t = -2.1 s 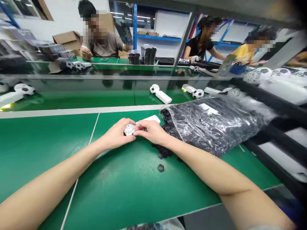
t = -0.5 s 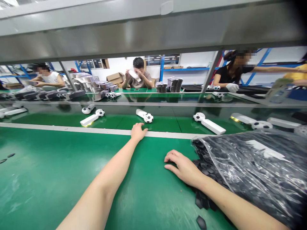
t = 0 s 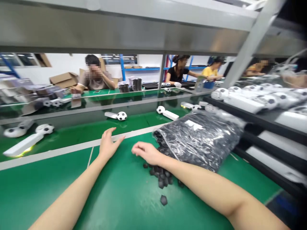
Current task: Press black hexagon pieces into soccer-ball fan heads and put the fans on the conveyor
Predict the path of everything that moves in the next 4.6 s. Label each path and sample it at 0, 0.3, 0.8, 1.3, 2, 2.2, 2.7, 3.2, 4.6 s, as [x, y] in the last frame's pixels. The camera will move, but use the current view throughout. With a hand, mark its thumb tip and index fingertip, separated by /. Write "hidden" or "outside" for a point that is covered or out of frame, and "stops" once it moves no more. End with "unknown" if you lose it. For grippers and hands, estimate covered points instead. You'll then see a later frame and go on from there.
pile of black hexagon pieces: [162, 174] [162, 174] [159, 144] [148, 150] stops
left hand: [124, 136]/[117, 128] outside/[200, 217] [154, 155]/[158, 149] [139, 127]/[137, 126] [145, 125]/[144, 126] [143, 142]/[142, 142] [142, 144]/[143, 143] [120, 132]/[117, 127] [59, 124]/[52, 118]
right hand: [134, 149]/[133, 152] [155, 119]/[152, 121] [159, 118]/[156, 122] [148, 132]/[148, 130] [147, 143]/[147, 141] [148, 137]/[147, 137] [149, 137]/[146, 138] [147, 134]/[146, 134] [145, 132]/[143, 132]

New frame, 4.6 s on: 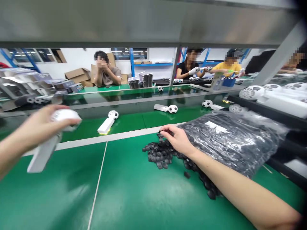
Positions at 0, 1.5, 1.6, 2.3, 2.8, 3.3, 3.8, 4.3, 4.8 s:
white soccer-ball handheld fan: [53, 135] [131, 175] [132, 175] [133, 176] [123, 164] [124, 164] [124, 164] [124, 163] [126, 164]
black hexagon piece: hidden [140, 179] [140, 179] [141, 181] [125, 170] [127, 171] [126, 172] [127, 171] hidden
left hand: [78, 119]/[71, 112] [146, 182]/[142, 158] [146, 182]/[143, 158] [145, 184]/[142, 159] [120, 167]/[136, 154] [137, 178]/[136, 153] [142, 178]/[136, 155] [141, 174]/[136, 156] [139, 182]/[140, 160]
right hand: [162, 132]/[160, 132] [143, 180]/[144, 179] [143, 180]/[143, 170] [144, 165]/[141, 156] [151, 158]/[152, 159] [147, 162]/[140, 160] [143, 170]/[141, 171] [140, 171]/[142, 171] [155, 160]/[154, 159]

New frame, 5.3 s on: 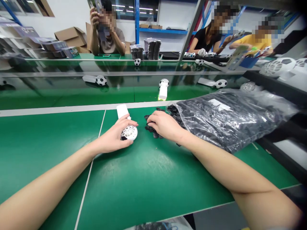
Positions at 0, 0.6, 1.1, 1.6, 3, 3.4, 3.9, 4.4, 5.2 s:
right hand: [149, 123]/[148, 126] [152, 122]/[152, 123] [148, 123]/[146, 125] [140, 134]/[137, 136] [135, 138]/[136, 138] [135, 136]/[137, 135] [134, 136]/[137, 135] [134, 136]/[137, 134] [147, 126]/[147, 125]

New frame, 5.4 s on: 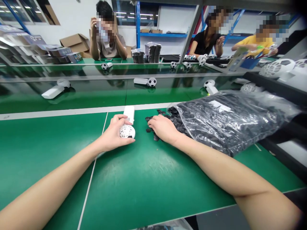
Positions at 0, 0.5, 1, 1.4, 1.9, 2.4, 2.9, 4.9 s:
white soccer-ball handheld fan: [128, 123] [132, 127] [133, 128] [135, 128] [134, 128] [132, 128] [131, 127] [145, 90]
white soccer-ball handheld fan: [56, 89] [56, 89] [56, 89] [56, 89] [56, 89] [56, 89] [56, 89] [110, 83]
left hand: [133, 140]/[132, 126] [124, 144]/[135, 131] [128, 143]/[133, 127] [137, 142]/[135, 128] [133, 141]/[133, 127] [131, 140]/[131, 125] [132, 141]/[132, 124] [111, 91]/[108, 89]
right hand: [150, 126]/[150, 128] [140, 134]/[138, 134] [139, 135]/[132, 138] [136, 139]/[131, 141] [139, 144]/[135, 141] [134, 159]/[134, 141] [133, 163]/[132, 144] [152, 127]/[151, 127]

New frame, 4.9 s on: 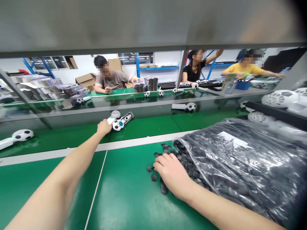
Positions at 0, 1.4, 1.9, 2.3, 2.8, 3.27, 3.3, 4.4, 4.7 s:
white soccer-ball handheld fan: [112, 118] [117, 214] outside outside [118, 211] [119, 207] [119, 207] [115, 215] [120, 213]
black hexagon piece: hidden [139, 198] [135, 207] [135, 208] [127, 201] [125, 198] [125, 199] [122, 199] hidden
left hand: [113, 123]/[110, 121] [133, 201]/[132, 167] [141, 213]/[135, 174] [140, 208]/[137, 178] [121, 198]/[133, 173] [119, 193]/[135, 171] [119, 193]/[135, 171] [139, 205]/[136, 176] [142, 213]/[136, 174]
right hand: [157, 169]/[157, 170] [143, 200]/[137, 197] [137, 211]/[140, 206] [135, 210]/[133, 182] [149, 175]/[147, 171] [155, 173]/[151, 171] [156, 174]/[151, 171] [136, 205]/[133, 179] [152, 176]/[151, 173]

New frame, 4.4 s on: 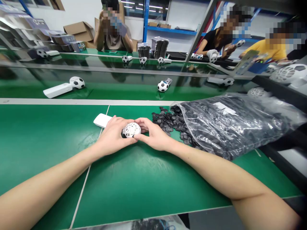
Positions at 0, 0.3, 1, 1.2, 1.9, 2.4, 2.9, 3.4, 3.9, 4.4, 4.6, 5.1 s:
white soccer-ball handheld fan: [123, 128] [126, 127] [131, 125] [131, 125] [131, 125] [131, 124] [131, 124] [132, 125] [132, 125] [133, 125] [132, 125] [135, 125]
black hexagon piece: hidden hidden [145, 128] [142, 132] [136, 138] [136, 139] [137, 139] [136, 140] [134, 140] [135, 138] [132, 138] [123, 137]
left hand: [137, 139]/[135, 123] [138, 143]/[136, 122] [131, 143]/[140, 128] [132, 143]/[140, 129] [137, 141]/[140, 128] [137, 144]/[139, 127] [133, 144]/[140, 127] [133, 144]/[142, 126] [137, 142]/[140, 123] [137, 143]/[140, 128] [135, 143]/[137, 127] [131, 139]/[135, 126]
right hand: [135, 137]/[134, 122] [149, 124]/[148, 123] [148, 128]/[143, 126] [145, 133]/[141, 133] [136, 139]/[140, 136] [137, 141]/[136, 140] [140, 138]/[138, 139] [140, 139]/[136, 141] [136, 139]/[139, 128] [149, 129]/[151, 126] [155, 127]/[155, 127] [146, 130]/[139, 129]

